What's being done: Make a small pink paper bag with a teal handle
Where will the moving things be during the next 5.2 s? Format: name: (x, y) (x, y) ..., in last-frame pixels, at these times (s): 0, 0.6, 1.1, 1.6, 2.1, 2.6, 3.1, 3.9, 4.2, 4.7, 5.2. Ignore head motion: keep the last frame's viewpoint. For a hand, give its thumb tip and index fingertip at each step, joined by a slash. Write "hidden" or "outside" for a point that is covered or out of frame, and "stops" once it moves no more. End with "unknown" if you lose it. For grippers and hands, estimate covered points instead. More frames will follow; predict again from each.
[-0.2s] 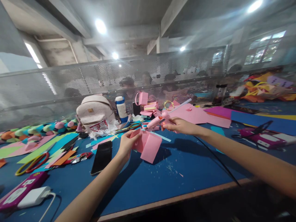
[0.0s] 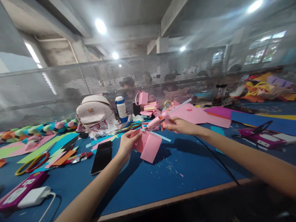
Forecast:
pink hot glue gun: (160, 120) (160, 120) (160, 120) (159, 121) (159, 120) (161, 120) (160, 120) (160, 120) (162, 120) (173, 120) (183, 127)
left hand: (143, 133)/(141, 132) (143, 133)/(141, 133) (143, 133)/(141, 132) (143, 133)/(141, 131) (144, 134)/(142, 132) (144, 134)/(142, 132) (145, 135)/(144, 132) (145, 135)/(144, 133) (145, 136)/(144, 133) (138, 134)/(140, 131) (150, 145)/(151, 142)
right hand: (162, 126)/(163, 131) (162, 126)/(163, 131) (161, 126)/(162, 130) (161, 126)/(162, 130) (160, 125)/(161, 130) (164, 126)/(165, 132) (163, 124)/(164, 131) (163, 124)/(164, 131) (165, 125)/(167, 132) (175, 124)/(174, 126) (184, 133)/(183, 133)

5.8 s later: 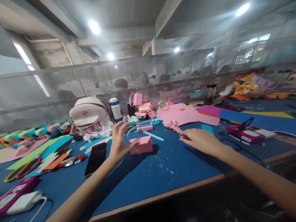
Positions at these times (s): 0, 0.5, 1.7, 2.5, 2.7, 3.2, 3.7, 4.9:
pink paper bag with teal handle: (142, 146) (140, 145) (140, 151) (139, 147) (136, 146) (136, 146) (137, 149) (135, 151)
left hand: (138, 141)/(131, 125) (139, 149)/(139, 139) (129, 142)/(135, 130) (131, 139)/(130, 140) (130, 137)/(127, 139) (129, 138)/(124, 134) (130, 142)/(133, 139) (133, 143)/(135, 144)
right hand: (178, 139)/(180, 138) (145, 143)/(143, 140) (145, 146)/(143, 142) (147, 137)/(145, 140) (149, 134)/(147, 133) (148, 138)/(147, 135) (146, 138)/(148, 138) (146, 141)/(148, 142)

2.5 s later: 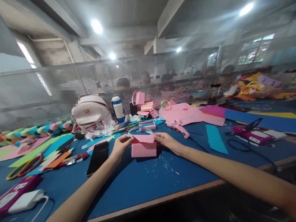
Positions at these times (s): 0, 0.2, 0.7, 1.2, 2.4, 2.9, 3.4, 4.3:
pink paper bag with teal handle: (144, 146) (141, 145) (141, 146) (142, 149) (140, 151) (142, 151) stops
left hand: (135, 138)/(134, 140) (134, 136)/(131, 139) (133, 137)/(127, 133) (134, 142)/(138, 138) (137, 142)/(139, 143) (137, 145)/(140, 144) (138, 145)/(141, 144) (138, 143)/(140, 144)
right hand: (152, 136)/(149, 139) (153, 133)/(151, 133) (153, 138)/(151, 135) (151, 138)/(152, 138) (150, 140)/(152, 141) stops

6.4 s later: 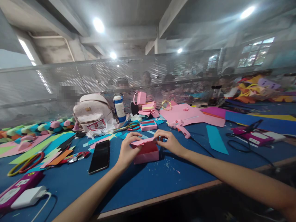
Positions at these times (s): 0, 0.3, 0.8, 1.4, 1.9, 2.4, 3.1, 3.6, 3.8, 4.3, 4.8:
pink paper bag with teal handle: (146, 150) (145, 149) (142, 145) (144, 145) (161, 158) (162, 158) (163, 160) (159, 163) (161, 163) (151, 139) (147, 140)
left hand: (141, 143)/(144, 143) (140, 139)/(141, 141) (137, 136)/(137, 137) (143, 145)/(147, 138) (166, 162)/(163, 159) (167, 159)/(163, 163) (159, 155)/(159, 159) (146, 190)/(150, 148) (150, 176)/(154, 147) (139, 136)/(140, 135) (131, 134)/(128, 128)
right hand: (153, 141)/(154, 141) (154, 137)/(152, 137) (154, 140)/(154, 141) (157, 143)/(155, 143) (163, 160)/(174, 163) (170, 168)/(175, 167) (166, 153)/(171, 153) (175, 156)/(174, 154) (174, 151)/(170, 150) (168, 138)/(163, 135) (164, 136)/(161, 134)

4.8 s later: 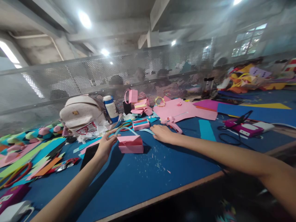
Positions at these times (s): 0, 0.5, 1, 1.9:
light teal paper strip: (147, 131) (146, 131) (162, 163) (157, 160)
left hand: (120, 136)/(118, 130) (118, 138)/(111, 128) (156, 163)/(160, 140) (134, 152)/(130, 176)
right hand: (155, 134)/(153, 132) (154, 133)/(152, 132) (170, 152)/(171, 158) (168, 144)/(174, 149)

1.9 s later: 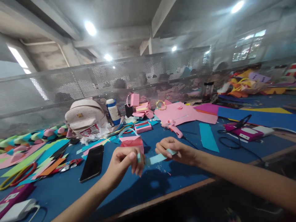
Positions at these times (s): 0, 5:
light teal paper strip: (156, 158) (150, 150)
right hand: (168, 145)/(173, 151) (154, 157)/(156, 153)

